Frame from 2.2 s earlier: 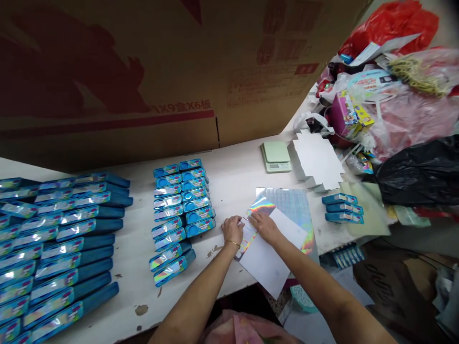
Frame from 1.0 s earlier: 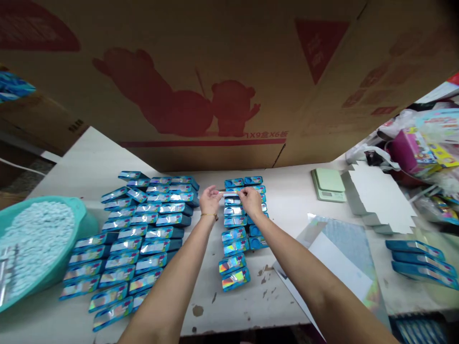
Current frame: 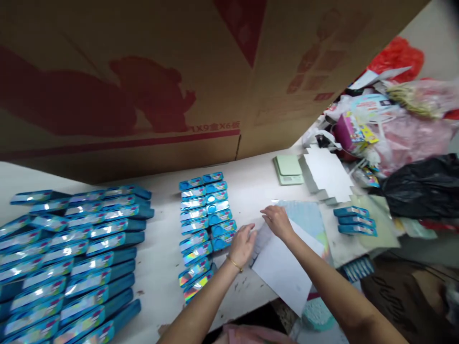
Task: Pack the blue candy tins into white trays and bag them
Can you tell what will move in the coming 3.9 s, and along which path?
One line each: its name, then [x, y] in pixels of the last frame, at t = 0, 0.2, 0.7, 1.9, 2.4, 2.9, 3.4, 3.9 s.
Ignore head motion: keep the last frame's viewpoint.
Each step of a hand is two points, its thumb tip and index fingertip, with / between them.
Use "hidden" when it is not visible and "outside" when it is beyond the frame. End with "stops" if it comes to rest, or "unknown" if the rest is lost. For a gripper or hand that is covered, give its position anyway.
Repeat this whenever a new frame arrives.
white sticker backing sheet: [285, 264] [293, 262] [296, 265] [289, 247] stops
blue candy tin: [197, 253] [197, 253] [197, 253] [197, 253] [197, 253] [197, 253] [199, 255] [163, 296]
blue candy tin: [193, 203] [193, 203] [193, 203] [193, 203] [193, 203] [193, 203] [194, 205] [151, 231]
blue candy tin: [193, 193] [193, 193] [193, 193] [193, 193] [193, 193] [193, 193] [192, 194] [155, 215]
blue candy tin: [191, 183] [191, 183] [191, 183] [191, 183] [191, 183] [191, 183] [190, 184] [155, 201]
holographic sticker strip: hidden hidden [274, 231] [184, 186] [186, 184] hidden hidden hidden
left hand: [256, 231]/[259, 225] [268, 243]/[263, 228] [266, 242]/[265, 230] [175, 188]/[169, 184] [173, 197]/[176, 189] [187, 205]/[184, 195] [194, 218]/[187, 205] [183, 257]/[171, 237]
right hand: [265, 215]/[260, 213] [276, 230]/[270, 223] [282, 232]/[277, 232] [194, 182]/[195, 184] [199, 188]/[192, 184] [190, 189]/[186, 182] [187, 193]/[187, 182] [143, 217]/[148, 197]

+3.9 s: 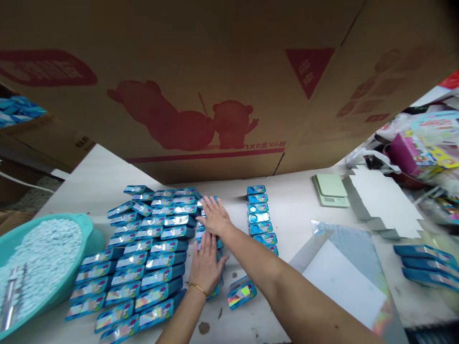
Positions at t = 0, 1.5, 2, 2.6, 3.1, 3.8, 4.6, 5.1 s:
white sticker backing sheet: [336, 277] [347, 301] [334, 301] [337, 297] [331, 290] [331, 290] [333, 301] [329, 301]
blue candy tin: [209, 289] [202, 274] stops
holographic sticker strip: hidden hidden hidden [346, 258] [280, 250] [264, 250] stops
left hand: [227, 256]/[218, 235] [334, 261]/[329, 264] [329, 257]/[324, 263] [318, 247]/[318, 246] [275, 254]/[268, 244] [255, 252]/[250, 244] [308, 254]/[307, 252] [309, 253]/[310, 252]
right hand: [201, 214]/[205, 198] [374, 268]/[355, 256] [340, 259]/[332, 254] [364, 262]/[357, 264] [293, 247]/[292, 250] [273, 252]/[270, 246] [336, 270]/[322, 261] [330, 255]/[323, 252]

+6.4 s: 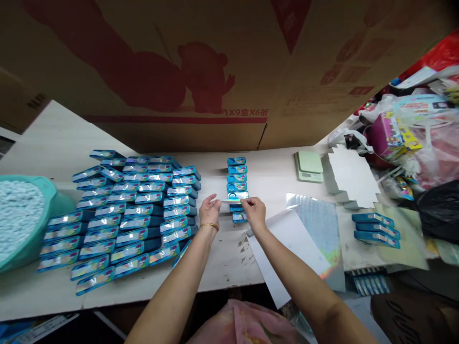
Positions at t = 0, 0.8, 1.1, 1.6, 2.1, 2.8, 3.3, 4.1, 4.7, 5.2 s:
white sticker backing sheet: [288, 253] [288, 253] [290, 257] [291, 253] [292, 254] [284, 259] [284, 259] [289, 258] [298, 259] [300, 259]
holographic sticker strip: [230, 202] [245, 205] [245, 205] hidden hidden hidden hidden hidden hidden hidden
holographic sticker strip: hidden hidden hidden hidden [305, 215] [249, 207] [232, 196] [240, 195] [240, 195] hidden
left hand: [222, 200]/[216, 195] [239, 218]/[237, 212] [282, 222]/[279, 214] [286, 222]/[286, 219] [280, 219]/[282, 217] [240, 205]/[238, 205] [226, 195]/[224, 196] [287, 221]/[282, 214] [292, 220]/[293, 221] [296, 220]/[296, 220]
right hand: [243, 200]/[242, 203] [271, 211]/[263, 202] [297, 224]/[290, 221] [302, 217]/[294, 209] [313, 219]/[308, 221] [257, 205]/[258, 208] [242, 194]/[241, 196] [300, 227]/[293, 222] [303, 219]/[294, 212] [307, 220]/[298, 212]

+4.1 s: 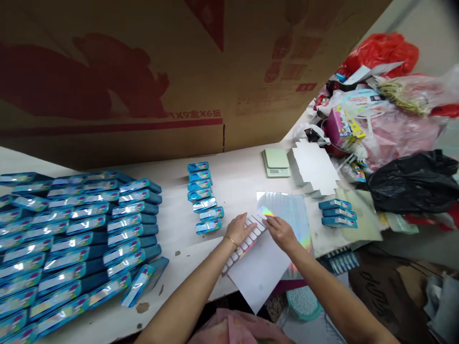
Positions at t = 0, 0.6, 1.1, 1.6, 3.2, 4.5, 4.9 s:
white sticker backing sheet: [258, 262] [266, 262] [267, 261] [262, 265] [245, 266] [435, 329] hidden
holographic sticker sheet: [290, 222] [290, 222] [290, 222] [290, 222] [290, 222] [290, 222] [287, 236]
holographic sticker strip: hidden hidden hidden [269, 220] [198, 196] hidden hidden
left hand: [254, 224]/[250, 216] [258, 221]/[260, 222] [261, 221]/[263, 221] [255, 215]/[256, 211] [184, 209]/[190, 199] [258, 227]/[257, 220] [261, 195]/[262, 192]
right hand: [268, 226]/[261, 223] [268, 218]/[260, 212] [271, 219]/[263, 212] [280, 219]/[274, 220] [212, 198]/[204, 192] [338, 266]/[334, 261] [272, 199]/[271, 192]

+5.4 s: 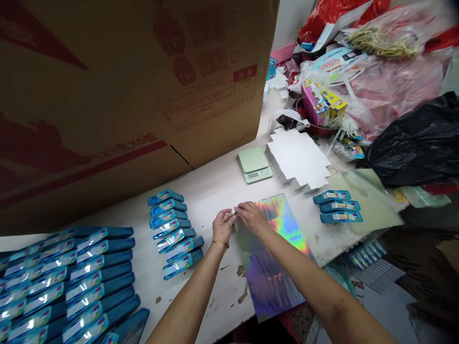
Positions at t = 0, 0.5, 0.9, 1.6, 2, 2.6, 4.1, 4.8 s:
holographic sticker sheet: [273, 254] [263, 262] [253, 266] [243, 263] [241, 261] [245, 255] [245, 255] [249, 251]
holographic sticker strip: hidden hidden hidden hidden [199, 228] [185, 226] [147, 231] hidden
left hand: [237, 215]/[231, 211] [224, 225]/[221, 220] [213, 231]/[211, 222] [199, 235]/[201, 232] [194, 227]/[198, 224] [164, 212]/[182, 208] [158, 241]/[163, 232] [219, 235]/[216, 219]
right hand: [239, 214]/[232, 210] [226, 224]/[223, 220] [215, 225]/[213, 225] [201, 230]/[201, 231] [206, 230]/[198, 225] [190, 218]/[192, 219] [199, 208]/[191, 205] [221, 218]/[218, 219]

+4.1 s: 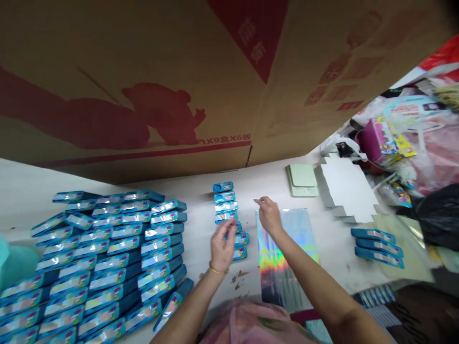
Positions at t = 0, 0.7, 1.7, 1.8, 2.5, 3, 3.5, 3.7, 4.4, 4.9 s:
holographic sticker sheet: [288, 258] [293, 259] [293, 259] [293, 259] [293, 259] [293, 259] [295, 261] [295, 260] [299, 259] [293, 257]
holographic sticker strip: hidden hidden [271, 220] [257, 218] [219, 198] [224, 197] [223, 196] hidden hidden hidden
holographic sticker strip: hidden hidden hidden hidden hidden hidden hidden hidden [286, 222] [258, 213]
left hand: [236, 228]/[237, 221] [265, 235]/[262, 220] [251, 214]/[258, 212] [246, 218]/[248, 213] [211, 199]/[206, 195] [211, 206]/[212, 199] [268, 217]/[268, 214] [266, 214]/[267, 217] [267, 212]/[270, 213] [255, 211]/[251, 206]
right hand: [261, 207]/[252, 202] [268, 220]/[264, 220] [281, 218]/[282, 220] [269, 214]/[270, 214] [228, 194]/[227, 197] [239, 201]/[230, 197] [287, 214]/[279, 211] [278, 218]/[272, 213] [294, 227]/[290, 228] [270, 212]/[270, 214]

